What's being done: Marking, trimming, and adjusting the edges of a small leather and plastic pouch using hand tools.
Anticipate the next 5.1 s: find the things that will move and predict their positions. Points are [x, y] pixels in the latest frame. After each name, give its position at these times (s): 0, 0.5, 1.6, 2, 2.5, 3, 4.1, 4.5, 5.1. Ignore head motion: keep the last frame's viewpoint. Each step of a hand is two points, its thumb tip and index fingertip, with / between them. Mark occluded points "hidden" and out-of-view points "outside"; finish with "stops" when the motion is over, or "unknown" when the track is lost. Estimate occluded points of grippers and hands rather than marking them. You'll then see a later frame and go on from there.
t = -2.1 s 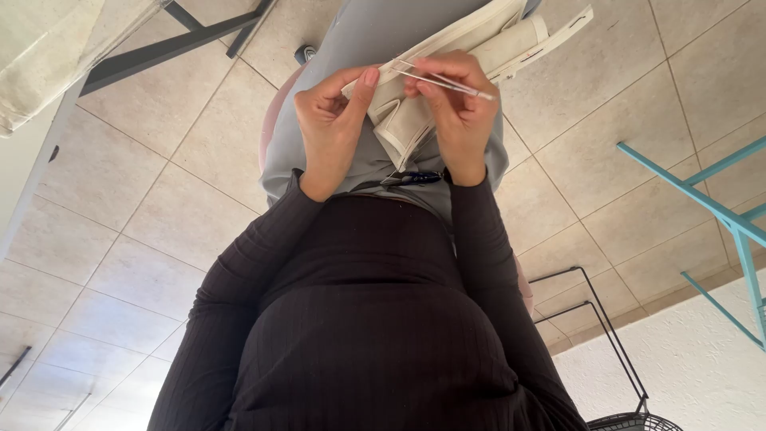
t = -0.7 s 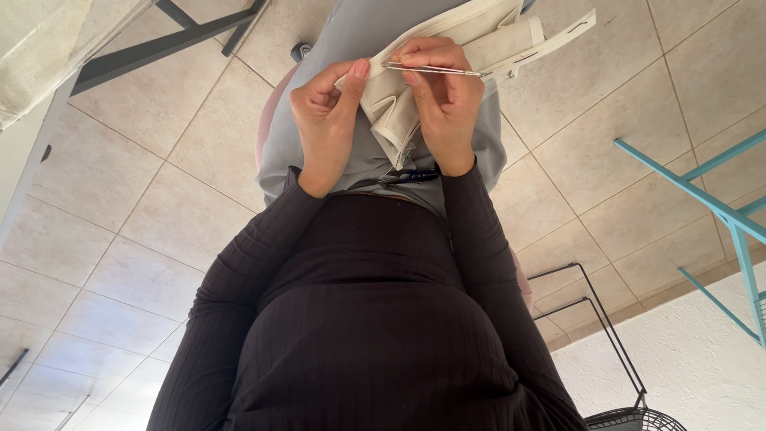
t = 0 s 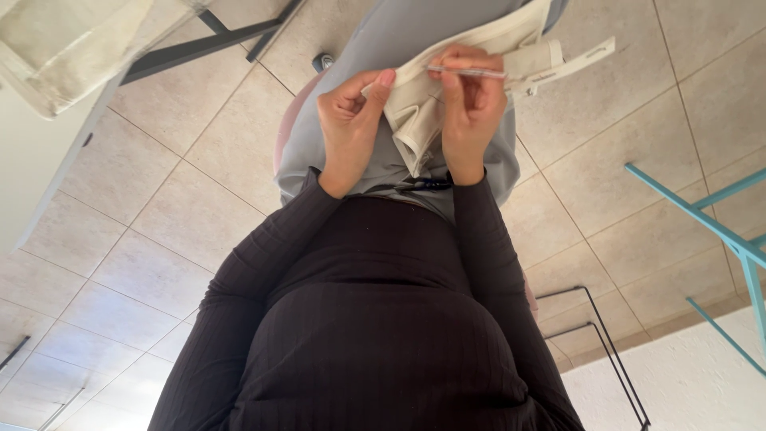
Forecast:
cream and gold pouch with clear plastic panel: [473, 69] [475, 72] [479, 81] [478, 82] [479, 81] [481, 75] [484, 95] [481, 93] [473, 82]
pink and silver tweezers: [467, 72] [461, 80] [480, 73] [464, 83] [484, 73] [502, 82] [442, 185] [427, 210] hidden
dark blue thread snips: [420, 186] [420, 186] [420, 186] [420, 186] [420, 186] [420, 186] [425, 194] [419, 167] [406, 112]
left hand: [388, 77]/[399, 75] [393, 76]/[405, 76] [396, 80]/[408, 79] [394, 77]/[406, 81] [394, 80]/[407, 82] [425, 74]/[429, 55] [428, 60]/[421, 65] [422, 75]/[416, 77] [376, 77]/[380, 94]
right hand: [446, 68]/[448, 64] [436, 70]/[435, 69] [456, 64]/[452, 60] [436, 80]/[433, 75] [460, 65]/[457, 61] [473, 82]/[470, 76] [414, 198]/[420, 184] [473, 190]/[456, 183] [390, 104]/[396, 128]

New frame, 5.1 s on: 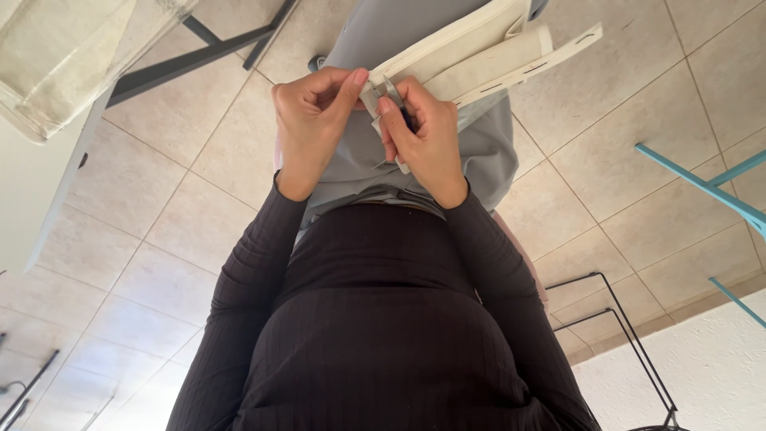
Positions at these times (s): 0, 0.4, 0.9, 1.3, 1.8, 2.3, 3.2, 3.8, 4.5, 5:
cream and gold pouch with clear plastic panel: [464, 69] [466, 65] [467, 66] [469, 66] [469, 65] [470, 65] [477, 59] [478, 48] stops
dark blue thread snips: [399, 105] [397, 100] [398, 98] [400, 98] [399, 97] [402, 99] [451, 89] [414, 79] stops
left hand: [366, 72]/[371, 89] [366, 70]/[369, 89] [368, 68]/[371, 87] [369, 71]/[372, 84] [368, 69]/[371, 82] [371, 70]/[374, 85] [396, 37]/[400, 58] [386, 50]/[391, 63] stops
right hand: [382, 98]/[390, 122] [381, 94]/[395, 120] [385, 93]/[397, 118] [383, 93]/[398, 117] [383, 93]/[395, 115] [387, 94]/[393, 113] [477, 69]/[415, 80] [399, 70]/[398, 88] stops

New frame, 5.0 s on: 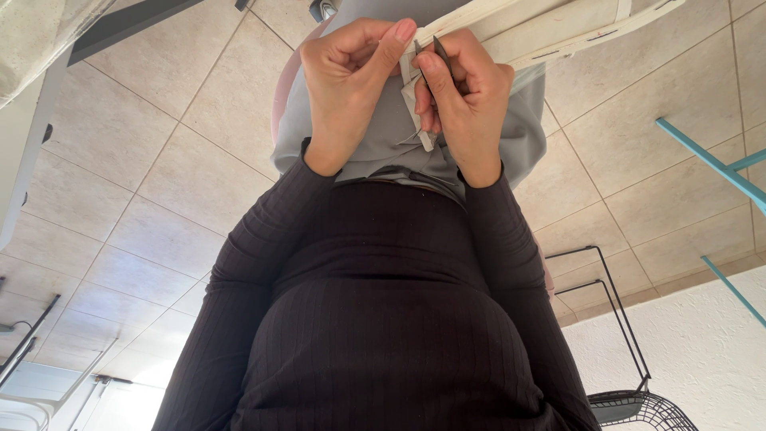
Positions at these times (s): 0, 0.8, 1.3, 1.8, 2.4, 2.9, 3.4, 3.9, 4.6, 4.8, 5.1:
cream and gold pouch with clear plastic panel: [521, 31] [519, 31] [518, 31] [512, 32] [519, 37] [513, 43] [516, 38] [514, 46] [515, 48] [511, 45] [501, 45]
dark blue thread snips: [442, 65] [440, 64] [457, 57] [476, 80] [483, 58] [471, 62] [457, 55] [470, 41] [470, 48] [455, 46] [455, 95]
left hand: [410, 27]/[413, 47] [410, 27]/[413, 44] [410, 25]/[417, 31] [430, 23]/[430, 2] [436, 27]/[440, 8] [425, 9]/[426, 27] [422, 8]/[425, 24] [434, 20]/[429, 37] [431, 28]/[432, 40] [430, 27]/[430, 39] [416, 14]/[411, 29]
right hand: [424, 50]/[422, 72] [420, 50]/[424, 78] [444, 42]/[436, 63] [467, 66]/[460, 87] [473, 46]/[460, 39] [460, 48]/[479, 41] [443, 39]/[449, 47] [444, 37]/[463, 35] [431, 35]/[446, 43] [435, 31]/[445, 40] [453, 71]/[436, 77]

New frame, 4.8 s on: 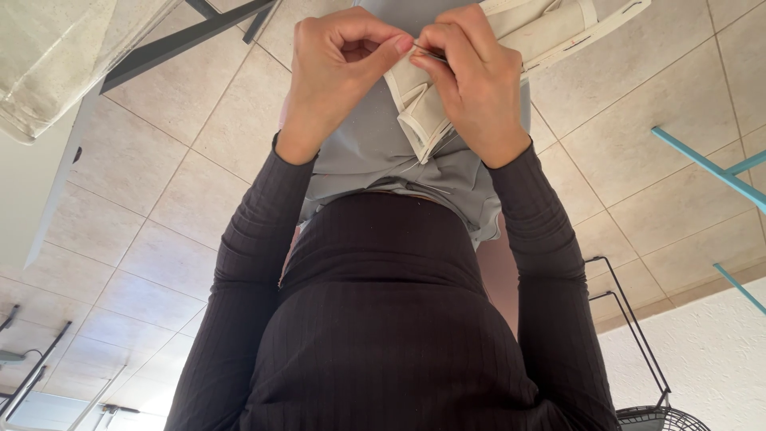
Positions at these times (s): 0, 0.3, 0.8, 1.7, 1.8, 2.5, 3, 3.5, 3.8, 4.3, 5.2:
cream and gold pouch with clear plastic panel: [485, 50] [476, 51] [474, 54] [473, 58] [473, 57] [471, 59] [456, 59] [461, 70] stops
dark blue thread snips: [437, 55] [440, 101] [422, 54] [427, 45] [428, 45] [413, 58] [426, 83] [377, 194] stops
left hand: [410, 38]/[411, 49] [397, 28]/[393, 41] [374, 43]/[373, 57] [379, 48]/[375, 61] [378, 50]/[375, 65] [380, 56]/[377, 67] [362, 30]/[362, 38] [369, 11]/[369, 18] [378, 31]/[383, 31] [392, 23]/[393, 31] [392, 28]/[391, 38]
right hand: [416, 42]/[425, 49] [435, 78]/[419, 83] [409, 50]/[419, 58] [405, 50]/[420, 63] [405, 50]/[419, 65] [399, 59]/[415, 66] [409, 85]/[405, 88] [423, 180]/[424, 178] [419, 179]/[423, 182] [452, 193]/[456, 192] [448, 195]/[451, 186]

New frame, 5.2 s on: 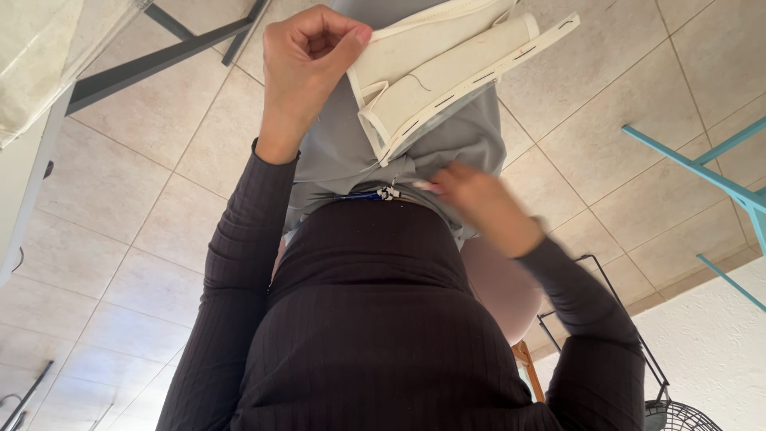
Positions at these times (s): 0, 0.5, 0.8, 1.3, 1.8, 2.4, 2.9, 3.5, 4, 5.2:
cream and gold pouch with clear plastic panel: [438, 67] [441, 61] [441, 56] [442, 56] [441, 58] [440, 59] [436, 60] [417, 72] [429, 69] [435, 165]
pink and silver tweezers: [426, 186] [429, 45] [435, 45] [430, 49] [432, 49] [445, 49] [407, 80] [529, 47] [525, 53] [538, 127]
left hand: [368, 30]/[368, 39] [370, 32]/[367, 40] [369, 29]/[366, 39] [368, 28]/[367, 38] [369, 27]/[371, 35] [362, 50]/[369, 45] [361, 68]/[331, 42] [327, 67]/[303, 53] [377, 25]/[369, 35] [400, 100]/outside
right hand: [435, 193]/[436, 184] [403, 50]/[420, 35] [416, 44]/[408, 40] [405, 46]/[405, 35] [412, 42]/[411, 38] [425, 47]/[428, 36] [378, 68]/[381, 64] [499, 27]/[518, 22] [495, 41]/[505, 33] [457, 130]/[441, 120]

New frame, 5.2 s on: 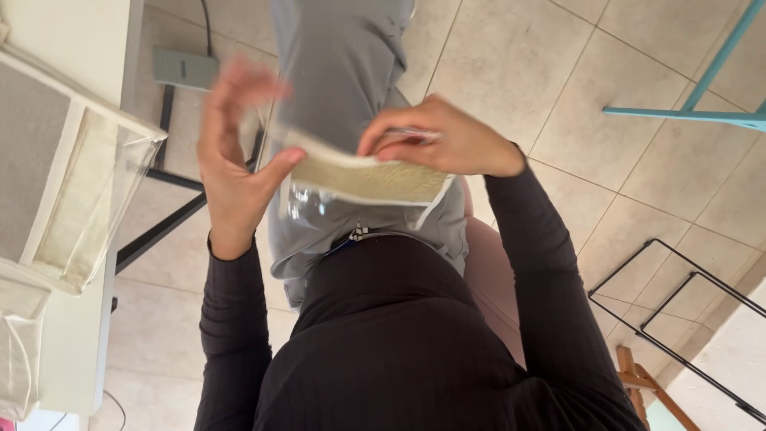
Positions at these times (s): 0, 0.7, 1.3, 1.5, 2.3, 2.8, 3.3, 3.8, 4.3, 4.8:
cream and gold pouch with clear plastic panel: [361, 186] [325, 182] [319, 160] [313, 148] [318, 141] [318, 139] [316, 131] stops
pink and silver tweezers: [409, 133] [407, 93] [366, 126] [362, 110] [354, 112] [348, 113] [374, 85] [366, 82] [380, 82] [370, 79]
left hand: [307, 150]/[236, 60] [309, 150]/[294, 126] [321, 120]/[308, 117] [319, 115]/[314, 106] [313, 105]/[311, 95] [312, 101]/[309, 92] [312, 82]/[316, 61] [317, 76]/[323, 57] [314, 73]/[324, 58] [319, 59]/[327, 60]
right hand: [377, 159]/[361, 156] [374, 89]/[366, 79] [349, 123]/[346, 114] [339, 114]/[340, 102] [333, 104]/[332, 99] [326, 109]/[329, 104] [355, 78]/[356, 75] [348, 74]/[348, 72] [354, 73]/[357, 70] [351, 72]/[350, 70]

